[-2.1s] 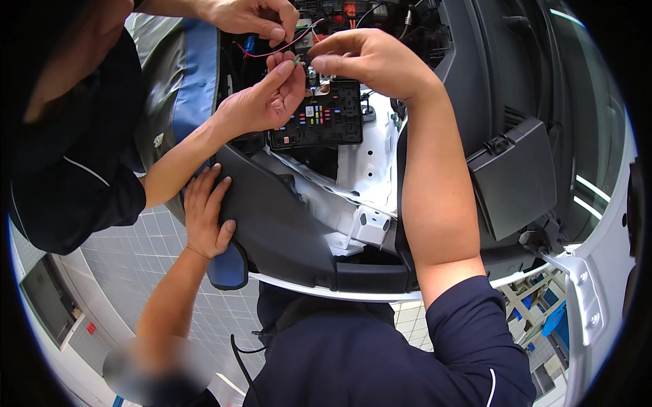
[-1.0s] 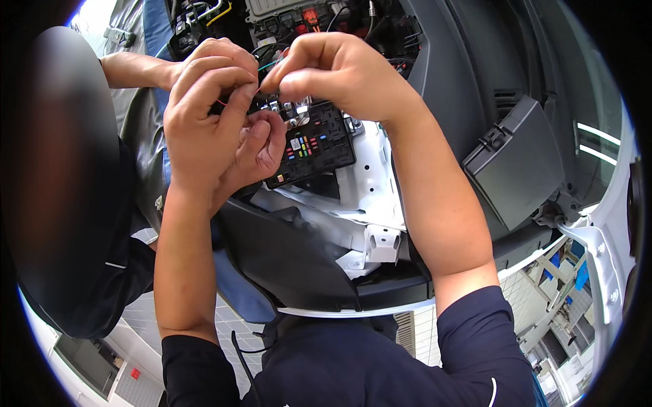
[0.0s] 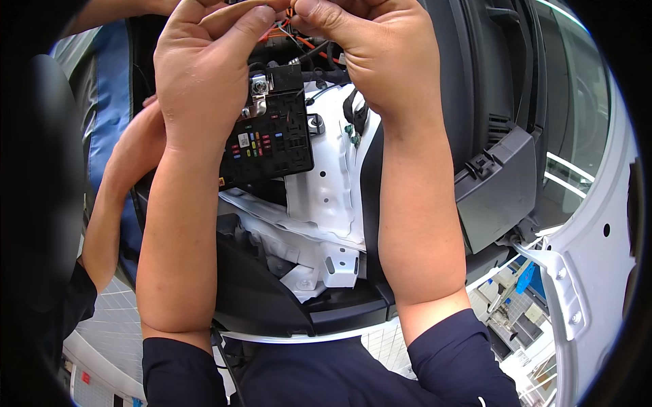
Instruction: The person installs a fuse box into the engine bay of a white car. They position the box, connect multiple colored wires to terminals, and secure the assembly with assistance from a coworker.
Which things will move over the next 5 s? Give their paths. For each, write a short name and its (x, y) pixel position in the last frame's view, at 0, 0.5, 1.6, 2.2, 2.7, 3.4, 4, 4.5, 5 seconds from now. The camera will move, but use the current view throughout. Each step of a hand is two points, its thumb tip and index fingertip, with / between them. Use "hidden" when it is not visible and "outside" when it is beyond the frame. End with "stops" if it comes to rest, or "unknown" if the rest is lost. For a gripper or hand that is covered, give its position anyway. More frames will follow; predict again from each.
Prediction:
thin green wire: (284, 27) (292, 36) hidden (236, 70) (235, 68) (291, 22) (268, 20) (268, 19) (261, 22)
left hand: (254, 11)/outside (284, 17)/outside (242, 20)/(246, 12) (237, 40)/(235, 33) (213, 84)/(218, 78) (255, 33)/(268, 24) (233, 18)/(247, 8) (206, 12)/(232, 2) (239, 19)/(252, 21)
right hand: outside outside outside outside outside (290, 30)/(297, 7) (276, 42)/(288, 38) (271, 40)/(284, 33) (272, 37)/(282, 31)

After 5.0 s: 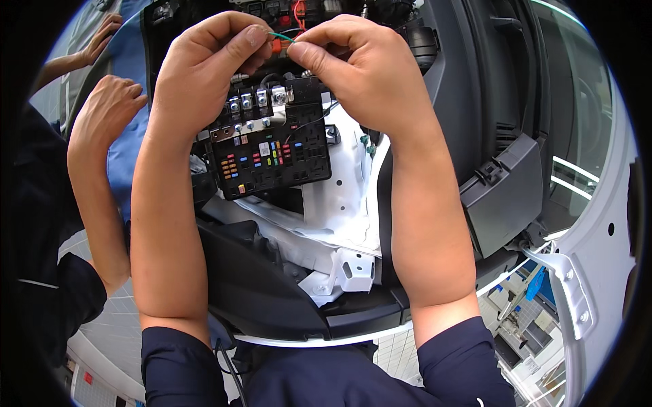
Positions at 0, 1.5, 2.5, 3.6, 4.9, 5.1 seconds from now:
thin green wire: (282, 37) (288, 43) (295, 27) (294, 27) (292, 20) (291, 19)
left hand: (261, 33)/(273, 35) (258, 30)/(265, 34) (261, 20)/(276, 27) (244, 24)/(271, 15) (255, 28)/(275, 24) (254, 27)/(274, 22)
right hand: (293, 52)/(301, 46) (296, 57)/(303, 49) (298, 42)/(306, 39) (300, 41)/(306, 36) (302, 35)/(307, 14) (300, 39)/(303, 25)

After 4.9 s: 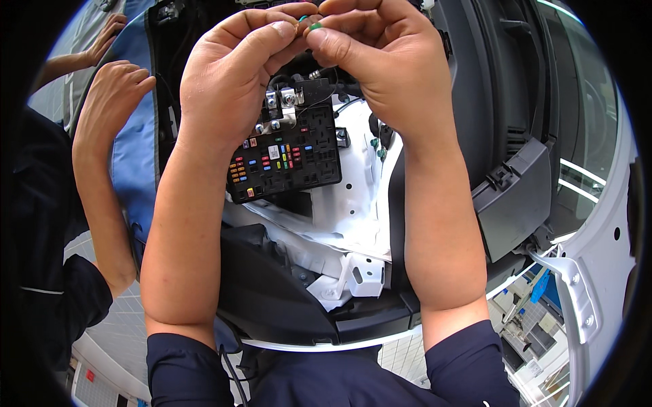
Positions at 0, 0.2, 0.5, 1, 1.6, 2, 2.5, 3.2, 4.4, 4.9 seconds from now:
thin green wire: (304, 19) (302, 18) (304, 21) (306, 21) (303, 38) (302, 36) (303, 36) (305, 32) (304, 30) (315, 26)
small green blade fuse: (315, 26) (313, 28) (307, 33) (311, 32) (306, 37) (307, 35) (309, 37) (311, 32) (317, 23) (324, 20)
left hand: (264, 27)/(285, 23) (263, 26)/(284, 21) (268, 29)/(287, 23) (274, 35)/(289, 26) (281, 47)/(288, 43) (280, 46)/(292, 8) (294, 39)/(305, 14) (292, 39)/(289, 33) (276, 29)/(295, 28) (301, 37)/(301, 14)
right hand: (314, 35)/(319, 13) (312, 39)/(314, 25) (311, 43)/(310, 27) (318, 33)/(317, 15) (305, 48)/(300, 33) (308, 44)/(308, 31) (314, 44)/(315, 32) (318, 33)/(316, 31) (317, 28)/(314, 21) (327, 28)/(327, 18)

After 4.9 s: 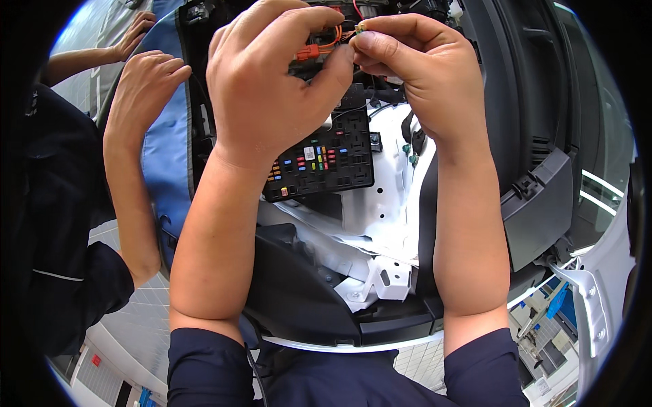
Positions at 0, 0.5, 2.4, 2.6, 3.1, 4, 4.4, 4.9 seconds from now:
thin green wire: (354, 34) (349, 33) (353, 30) (350, 33) (351, 32) (349, 38) (348, 33) (334, 62)
small green blade fuse: (361, 28) (358, 30) (359, 26) (355, 30) (357, 29) (354, 33) (352, 32) (337, 62)
left hand: (340, 44)/(341, 21) (329, 38)/(334, 28) (345, 41)/(348, 25) (338, 37)/(335, 33) (341, 43)/(346, 24) (332, 46)/(345, 9) (339, 39)/(342, 28) (327, 53)/(331, 52)
right hand: (365, 36)/(363, 26) (364, 39)/(360, 29) (366, 36)/(361, 23) (361, 42)/(357, 26) (363, 35)/(358, 24) (362, 42)/(356, 25) (358, 43)/(356, 24) (342, 65)/(340, 52)

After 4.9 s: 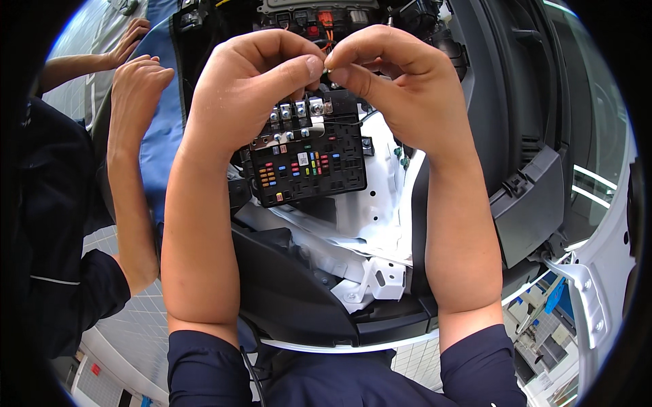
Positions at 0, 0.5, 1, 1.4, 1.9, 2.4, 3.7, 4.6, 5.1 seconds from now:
thin green wire: (326, 69) (334, 43) (333, 52) (328, 62) (331, 50) (335, 51) hidden hidden (336, 90)
small green blade fuse: (329, 70) (344, 50) (337, 52) (331, 62) (340, 45) (339, 50) (337, 59) (311, 130) hidden
left hand: (319, 61)/(323, 60) (323, 48)/(324, 33) (320, 54)/(320, 48) (322, 63)/(323, 64) (326, 66)/(326, 39) (329, 56)/(324, 47) (325, 42)/(320, 40) (261, 34)/(260, 43) (263, 33)/(263, 42)
right hand: (333, 73)/(332, 60) (342, 59)/(340, 46) (340, 60)/(338, 47) (335, 64)/(335, 55) (346, 53)/(341, 44) (345, 54)/(337, 45) (340, 61)/(340, 53) (322, 131)/(310, 121) (322, 137)/(318, 131)

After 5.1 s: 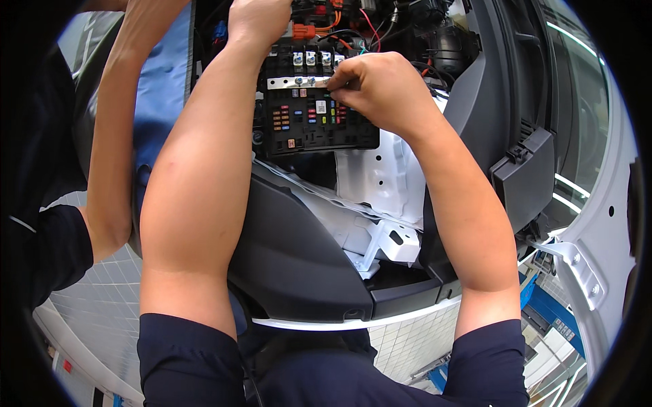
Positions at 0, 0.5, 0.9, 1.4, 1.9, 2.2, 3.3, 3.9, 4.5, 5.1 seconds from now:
thin green wire: (363, 49) (364, 46) (367, 45) (366, 48) (366, 48) (364, 42) (360, 33) (354, 32) (361, 48) (361, 48)
left hand: outside outside/(296, 2) outside/(297, 2) outside outside outside/(297, 2) outside/(298, 1) outside/(296, 0) outside/(299, 5) (307, 1)/(297, 7)
right hand: (340, 91)/(336, 85) (335, 93)/(333, 86) (333, 94)/(334, 86) (336, 91)/(335, 84) (334, 94)/(339, 89) (333, 96)/(344, 90) (338, 96)/(349, 91) (336, 93)/(363, 83) (371, 80)/(369, 64) (422, 74)/(413, 71)

